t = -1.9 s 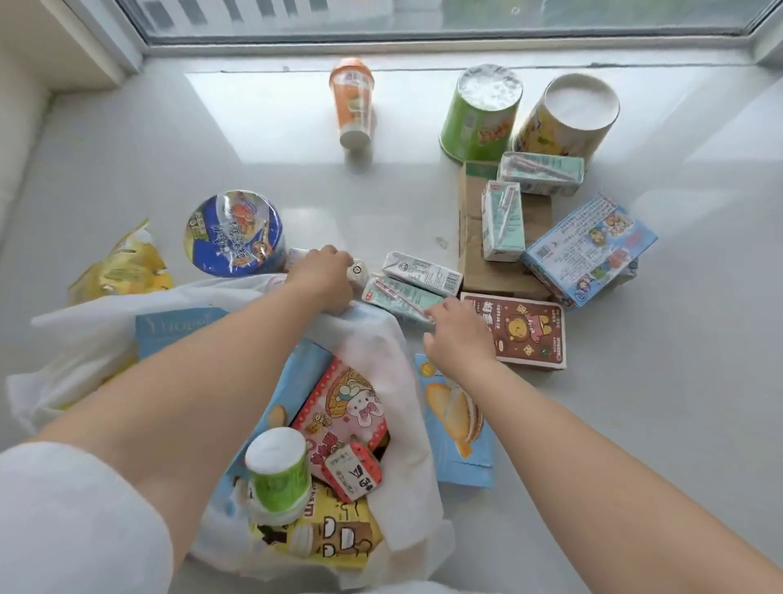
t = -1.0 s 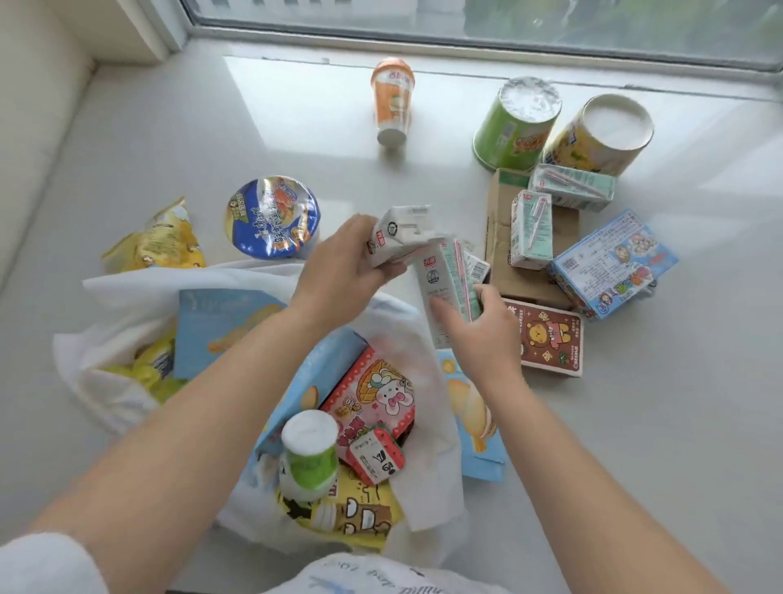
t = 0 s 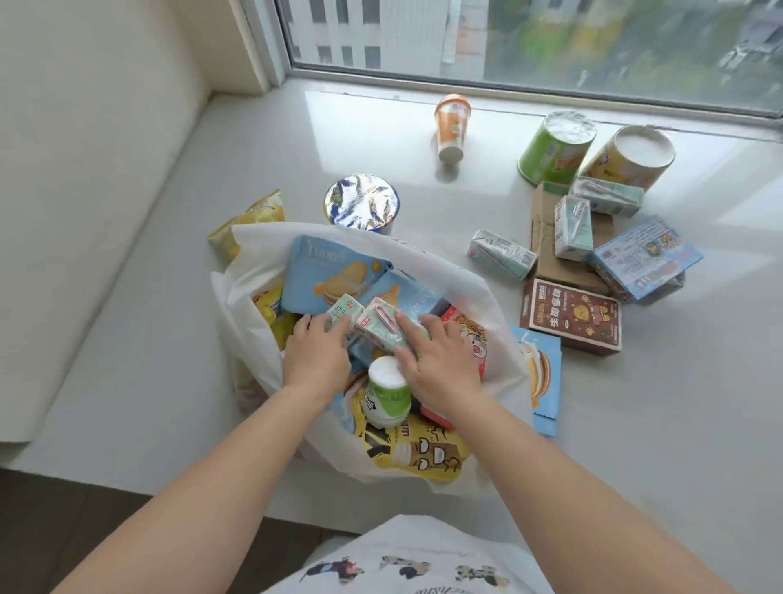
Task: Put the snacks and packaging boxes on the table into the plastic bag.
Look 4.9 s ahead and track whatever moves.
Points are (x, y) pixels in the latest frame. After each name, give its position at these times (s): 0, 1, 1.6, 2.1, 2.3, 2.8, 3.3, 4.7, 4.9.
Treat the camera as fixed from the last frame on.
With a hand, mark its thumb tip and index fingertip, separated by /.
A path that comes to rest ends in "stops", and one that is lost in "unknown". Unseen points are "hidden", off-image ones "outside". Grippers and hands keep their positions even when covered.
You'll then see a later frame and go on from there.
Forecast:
small green and white milk carton: (344, 314) hidden hidden hidden hidden (339, 282) stops
small green and white milk carton: (385, 326) hidden hidden hidden hidden (366, 301) stops
small green and white milk carton: (502, 254) (513, 258) (533, 177) (593, 182) (587, 181) (536, 249) (397, 321) (322, 335) hidden
small green and white milk carton: (573, 228) (577, 217) (587, 206) (634, 185) (649, 188) (660, 268) (481, 350) (349, 329) (349, 329)
small green and white milk carton: (607, 196) (607, 196) (607, 196) (602, 197) (610, 198) (584, 276) (437, 351) hidden hidden
white plastic bag: (367, 358) (367, 358) (367, 358) (367, 358) (367, 358) (367, 358) (367, 358) (380, 313) (383, 329)
left hand: (339, 335)/(343, 309) (489, 260)/(505, 236) (545, 170)/(528, 180) (597, 173)/(594, 186) (587, 174)/(599, 183) (536, 237)/(552, 242) (398, 310)/(405, 294) (311, 325)/(273, 306) (303, 363)/(300, 317)
right hand: (398, 339)/(401, 305) (566, 236)/(586, 217) (589, 203)/(586, 205) (633, 178)/(616, 187) (653, 182)/(633, 190) (687, 253)/(618, 248) (469, 346)/(450, 331) (484, 341)/(537, 320) (517, 355)/(514, 353)

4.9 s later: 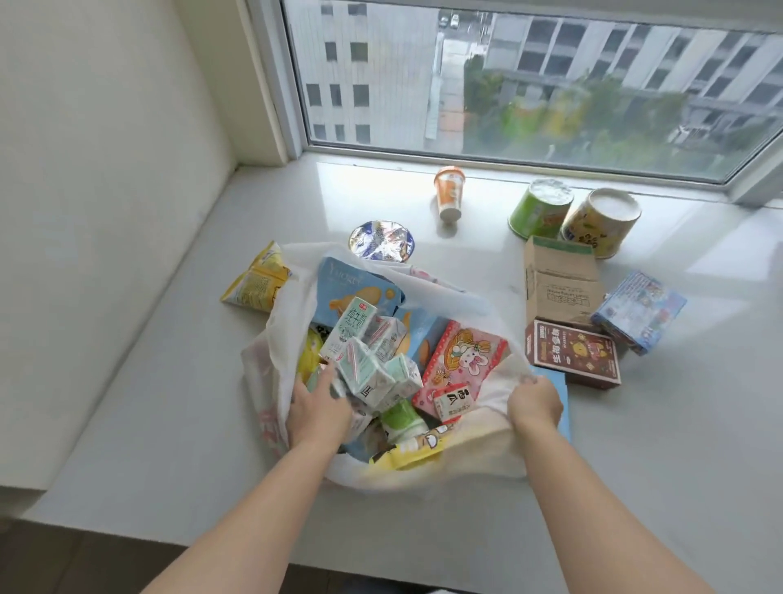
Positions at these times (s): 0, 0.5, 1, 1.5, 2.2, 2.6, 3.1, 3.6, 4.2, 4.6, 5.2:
white plastic bag: (391, 374) (410, 371) (413, 388) stops
yellow chip bag: (257, 280) (257, 280) (257, 280) (285, 285) (347, 248) (375, 239) (367, 232) (363, 174) (402, 218) (389, 328) (376, 330)
orange milk tea cup: (449, 195) (449, 195) (449, 195) (449, 195) (449, 195) (449, 188) (437, 200) (455, 165) (528, 290) (527, 325) (439, 318)
left hand: (332, 398)/(327, 356) (399, 379)/(395, 366) (418, 310)/(415, 298) (250, 248)/(246, 259) (347, 224)/(305, 209) (390, 223)/(351, 188) (378, 216)/(339, 188) (368, 163)/(328, 139) (407, 233)/(369, 182) (351, 351)/(355, 288) (356, 329)/(345, 291)
right hand: (529, 386)/(524, 385) (607, 332)/(589, 340) (536, 290)/(558, 275) (353, 222)/(356, 213) (382, 199)/(383, 197) (441, 195)/(458, 187) (424, 210)/(452, 202) (433, 168)/(458, 165) (487, 297)/(518, 307) (486, 331)/(517, 340) (396, 332)/(444, 318)

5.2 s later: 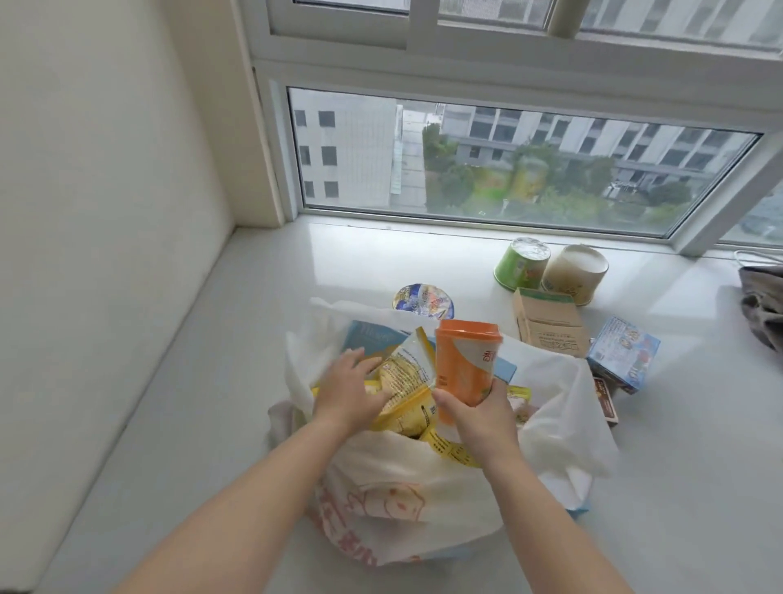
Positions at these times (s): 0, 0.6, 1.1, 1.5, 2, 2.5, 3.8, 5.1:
small green and white milk carton: hidden hidden hidden hidden hidden hidden (623, 355) (418, 392)
white plastic bag: (434, 435) (435, 420) (434, 428) (414, 427) stops
yellow chip bag: (401, 386) (367, 393) stops
orange milk tea cup: (465, 371) (352, 372) (324, 421) (315, 395) stops
blue cartoon snack box: (624, 353) (624, 353) (624, 353) (624, 353) (624, 353) (624, 353) (670, 402) (473, 368)
left hand: (383, 386)/(369, 350) (277, 331)/(276, 350) (279, 356)/(277, 382) (430, 368)/(426, 356) (651, 412)/(656, 407) (613, 385)/(603, 372) (633, 363)/(609, 361) (415, 420)/(394, 383)
right hand: (431, 388)/(469, 371) (351, 396)/(369, 345) (316, 397)/(308, 385) (499, 383)/(482, 364) (672, 446)/(653, 427) (645, 393)/(639, 396) (672, 414)/(673, 420) (519, 387)/(504, 366)

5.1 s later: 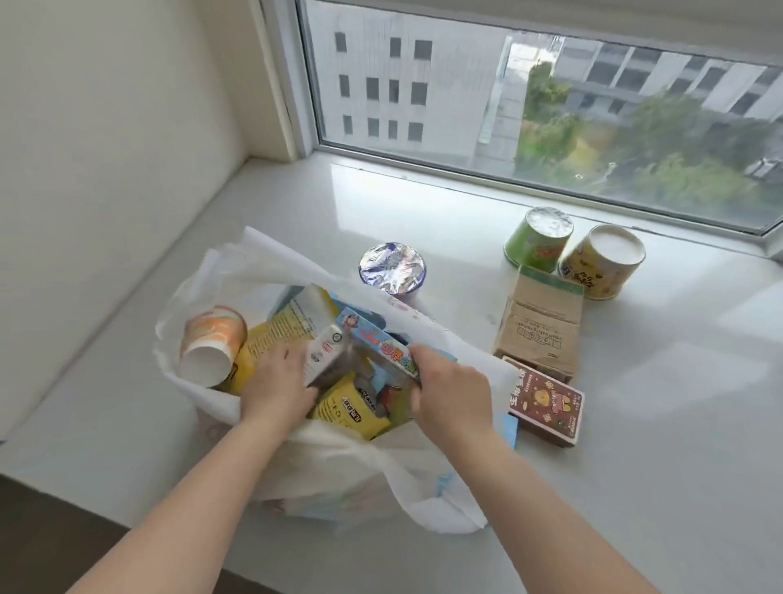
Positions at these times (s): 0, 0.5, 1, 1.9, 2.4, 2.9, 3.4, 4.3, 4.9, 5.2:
small green and white milk carton: (328, 355) (348, 388) (328, 396) stops
blue cartoon snack box: (379, 344) (358, 335) (381, 351) stops
light blue biscuit box: (510, 426) (510, 426) (510, 426) (471, 450) (487, 465) (489, 473) (524, 487) (347, 308) (357, 362) (302, 282)
brown bear coffee box: (543, 400) (543, 400) (543, 400) (541, 402) (567, 478) (573, 486) (616, 512) (436, 319) (406, 343) (364, 357)
left hand: (314, 382)/(306, 341) (340, 359)/(334, 352) (534, 418)/(543, 402) (505, 476)/(472, 409) (540, 477)/(494, 422) (528, 482)/(464, 423) (549, 486)/(524, 471) (348, 328)/(302, 315) (308, 366)/(306, 345) (279, 315)/(237, 299)
right hand: (416, 376)/(409, 349) (372, 336)/(369, 334) (596, 413)/(577, 407) (541, 439)/(574, 394) (547, 504)/(588, 504) (566, 503)/(585, 508) (602, 532)/(619, 529) (424, 358)/(444, 342) (403, 379)/(427, 364) (360, 390)/(385, 355)

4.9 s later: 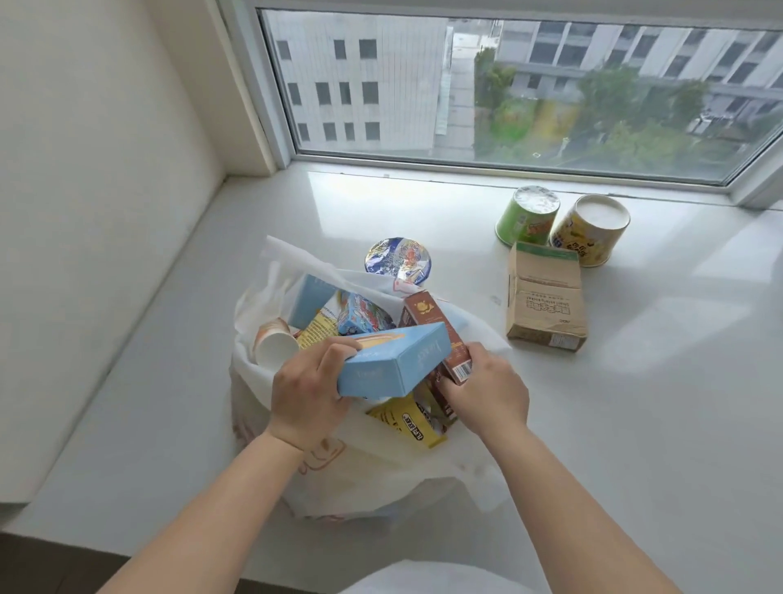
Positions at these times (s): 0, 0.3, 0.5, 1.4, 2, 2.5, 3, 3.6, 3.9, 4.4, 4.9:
white plastic bag: (367, 392) (367, 392) (367, 392) (373, 387) (447, 390) (454, 409) stops
light blue biscuit box: (391, 360) (324, 291) (358, 310) (436, 366) (528, 382) (536, 377) stops
brown bear coffee box: (437, 334) (399, 354) (410, 345) (459, 351) (488, 354) stops
blue instant noodle cup: (398, 262) (398, 262) (398, 262) (398, 262) (398, 262) (398, 262) (400, 256) (436, 244) (480, 263) (477, 258) (491, 194)
brown cardboard box with green stripe: (546, 295) (546, 295) (546, 295) (546, 295) (546, 295) (546, 295) (546, 295) (544, 282) (536, 281) (536, 280) (585, 208)
left hand: (354, 370)/(350, 350) (316, 326)/(273, 315) (330, 335)/(319, 311) (424, 385)/(467, 371) (563, 442)/(571, 433) (506, 258)/(512, 257) (437, 273)/(391, 241) (462, 262)/(437, 231) (469, 240)/(460, 255) (507, 276)/(474, 236) (503, 229)/(476, 174)
right hand: (443, 369)/(461, 351) (404, 386)/(420, 349) (404, 357)/(414, 335) (551, 329)/(539, 352) (640, 364)/(652, 393) (564, 275)/(567, 268) (511, 272)/(512, 269) (540, 281)/(563, 271) (523, 288)/(558, 305) (529, 292)/(533, 303) (579, 215)/(608, 217)

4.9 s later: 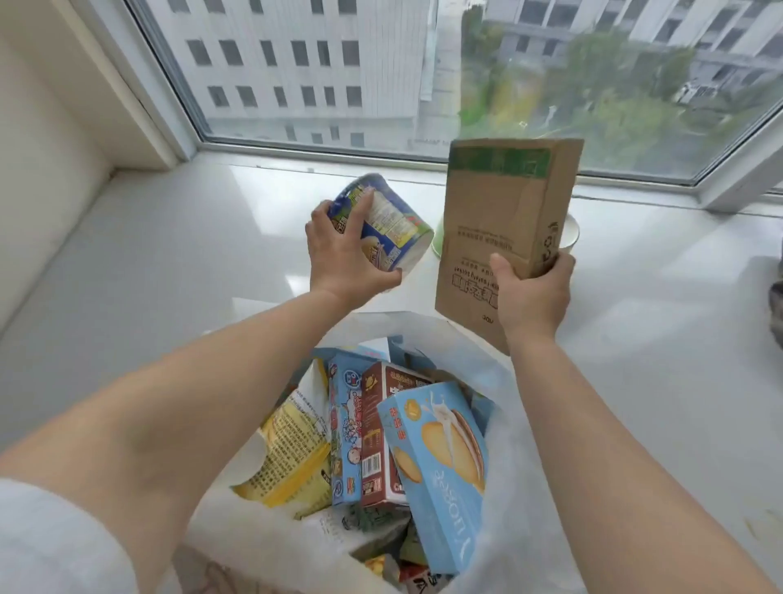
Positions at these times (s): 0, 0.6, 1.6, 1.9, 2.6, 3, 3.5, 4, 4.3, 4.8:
white plastic bag: (379, 465) (379, 465) (379, 465) (379, 465) (364, 485) (372, 474) (365, 466) (384, 443) (384, 450) (381, 419)
blue instant noodle cup: (380, 225) (306, 412) (299, 385) (284, 408) (319, 379) stops
brown cardboard box with green stripe: (504, 242) (539, 423) (411, 542) outside outside outside outside outside stops
left hand: (401, 267)/(366, 194) (334, 478)/(290, 392) (322, 445)/(278, 355) (301, 469)/(285, 392) outside outside outside (227, 382)/(185, 330) (221, 369)/(219, 376) (28, 358)/(70, 391)
right hand: (494, 254)/(532, 255) (572, 397)/(591, 401) (454, 454)/(498, 423) (429, 475)/(470, 420) (369, 455)/(390, 412) (327, 520)/(344, 445) (245, 590)/(262, 501) (461, 397)/(502, 367) (482, 382)/(501, 382) (558, 305)/(531, 330)

